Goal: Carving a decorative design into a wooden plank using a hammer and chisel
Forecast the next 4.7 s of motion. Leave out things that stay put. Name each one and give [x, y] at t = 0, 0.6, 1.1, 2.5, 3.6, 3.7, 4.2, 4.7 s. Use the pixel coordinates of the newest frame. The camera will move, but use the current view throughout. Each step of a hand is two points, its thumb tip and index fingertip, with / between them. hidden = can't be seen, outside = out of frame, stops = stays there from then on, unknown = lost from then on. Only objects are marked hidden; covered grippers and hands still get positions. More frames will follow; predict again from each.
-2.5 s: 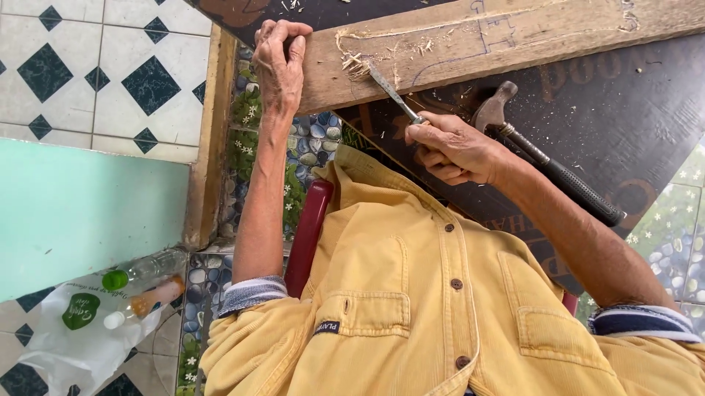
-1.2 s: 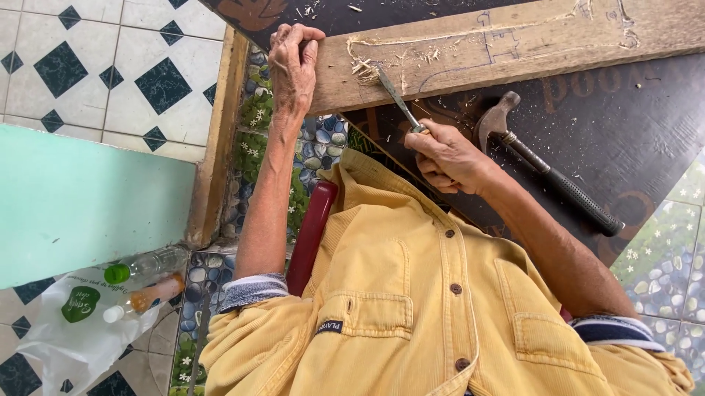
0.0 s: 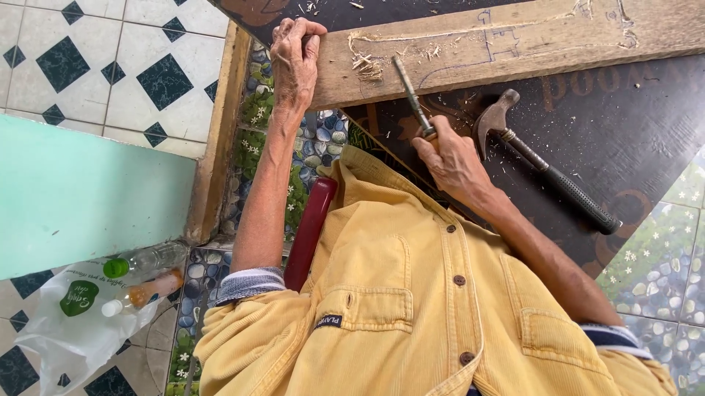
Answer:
chisel with orange wooden handle: [426, 128] [445, 123] [446, 123] [446, 124] [447, 124] [445, 123] [446, 123] [439, 142]
left hand: [315, 36]/[321, 35] [380, 85]/[378, 63] [375, 71]/[370, 66] [349, 41]/[351, 31] [347, 45]/[346, 45] [350, 59]/[349, 56] [317, 58]/[324, 39] [454, 145]/[475, 129]
right hand: [417, 139]/[426, 140] [434, 133]/[434, 123] [433, 134]/[434, 124] [434, 135]/[433, 124] [434, 135]/[434, 124] [433, 134]/[433, 124] [439, 131]/[437, 124] [468, 170]/[462, 107]

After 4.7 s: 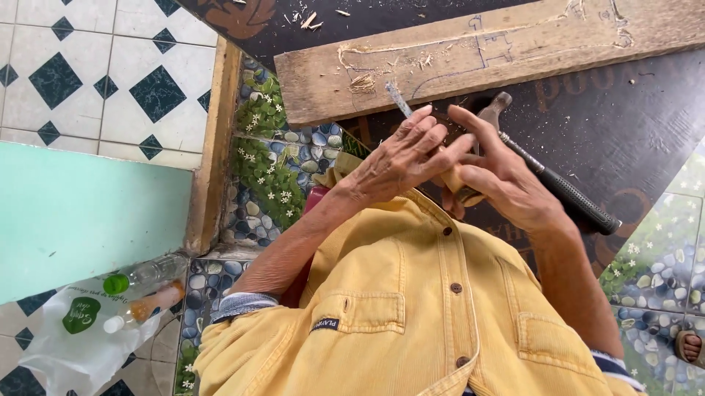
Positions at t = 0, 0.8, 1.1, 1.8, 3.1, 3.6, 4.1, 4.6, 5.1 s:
chisel with orange wooden handle: [432, 148] [304, 49] [303, 53] [303, 56] [301, 58] [319, 54] [336, 55] [332, 56] [325, 68]
claw hammer with black grip: [540, 169] [537, 165] [537, 166] [538, 167] [508, 149] outside outside outside [512, 161]
left hand: [447, 150]/[468, 134] [309, 39]/[304, 26] [309, 38]/[305, 30] [310, 42]/[304, 42] [318, 49]/[314, 42] [341, 55]/[334, 37] [355, 60]/[334, 27] [350, 64]/[339, 40] [349, 59]/[338, 59]
right hand: [461, 177]/[453, 113] [537, 149]/[539, 132] [537, 149]/[539, 131] [538, 149]/[539, 133] [500, 154]/[504, 152] outside unknown

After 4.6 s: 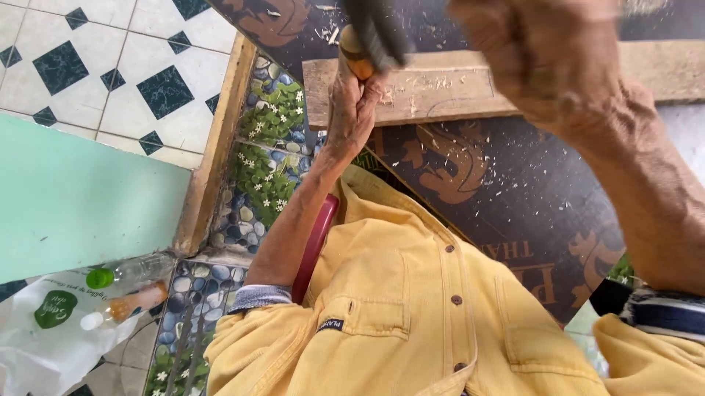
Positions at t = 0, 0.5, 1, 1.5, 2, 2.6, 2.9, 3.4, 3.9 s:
chisel with orange wooden handle: [361, 68] [360, 76] [314, 51] [314, 44] [306, 54] [312, 47] [312, 47] stops
claw hammer with black grip: [474, 9] [515, 182] [521, 203] stops
left hand: [377, 77]/[369, 55] [384, 71]/[373, 69] [329, 45]/[328, 31] [327, 33]/[315, 38] [315, 48]/[310, 52] [327, 38]/[315, 46] [323, 40]/[313, 45] [328, 41]/[311, 47] [315, 55]/[310, 44]
right hand: outside [496, 177]/[503, 164] [486, 171]/[499, 134] [495, 101]/[523, 64] [523, 105]/[550, 72] [425, 129]/[414, 101] [427, 131]/[429, 71] [484, 75]/[526, 26] [501, 114]/[530, 68]

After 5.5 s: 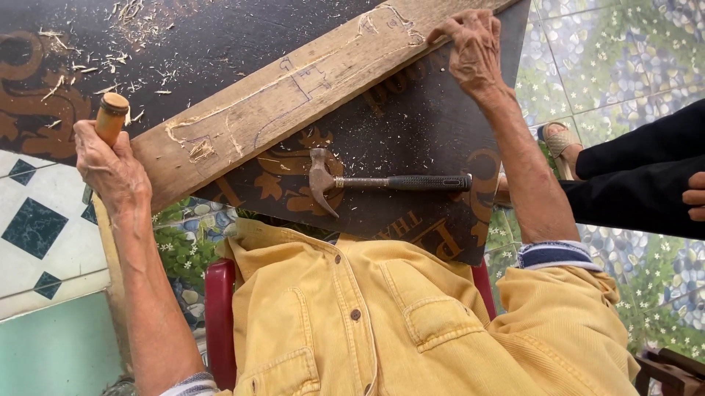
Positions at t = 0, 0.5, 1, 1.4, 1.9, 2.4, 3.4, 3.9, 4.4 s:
chisel with orange wooden handle: [104, 140] [104, 141] [115, 135] [123, 128] [117, 134] [106, 135] [73, 138] [122, 127] [115, 134]
left hand: [121, 135]/[103, 132] [117, 131]/[106, 130] [127, 126]/[106, 117] [138, 120]/[93, 108] [131, 122]/[102, 112] [124, 126]/[105, 124] [95, 118]/[44, 111] [124, 113]/[114, 112] [111, 122]/[107, 122]
right hand: [461, 38]/[434, 34] outside [323, 42]/[290, 46] [224, 78]/[209, 100] [233, 145]/[197, 168] [394, 47]/[352, 57] [359, 183]/[361, 161] stops

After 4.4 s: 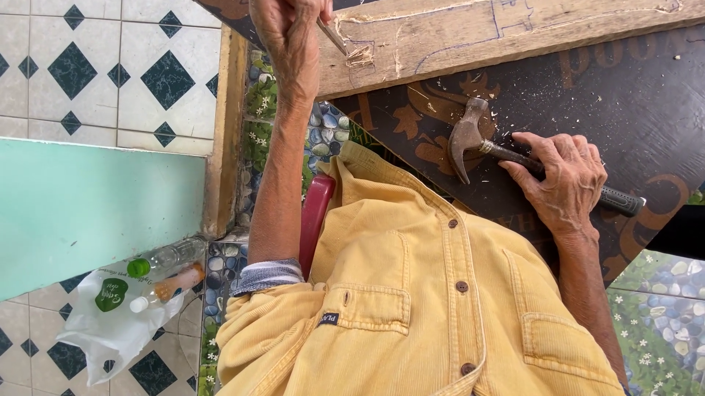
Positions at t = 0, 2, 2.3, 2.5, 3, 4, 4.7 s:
chisel with orange wooden handle: [306, 11] [305, 24] [301, 19] [296, 16] [274, 12] [294, 28] [262, 35]
left hand: outside [283, 19]/outside [300, 14]/outside [321, 8]/outside outside [295, 15]/outside [245, 16]/[255, 23]

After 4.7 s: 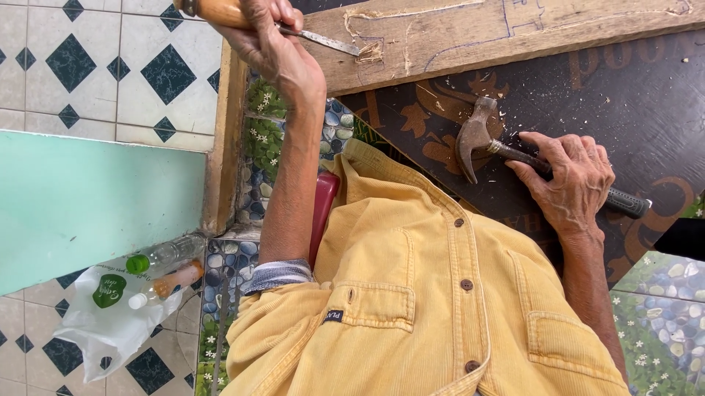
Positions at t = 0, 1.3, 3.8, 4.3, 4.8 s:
chisel with orange wooden handle: [271, 25] [311, 3] outside outside outside
claw hammer with black grip: [544, 166] [545, 167] outside outside outside
left hand: [255, 5]/[264, 13] outside outside outside outside
right hand: [508, 159]/[525, 133] [507, 159]/[531, 150] outside outside outside

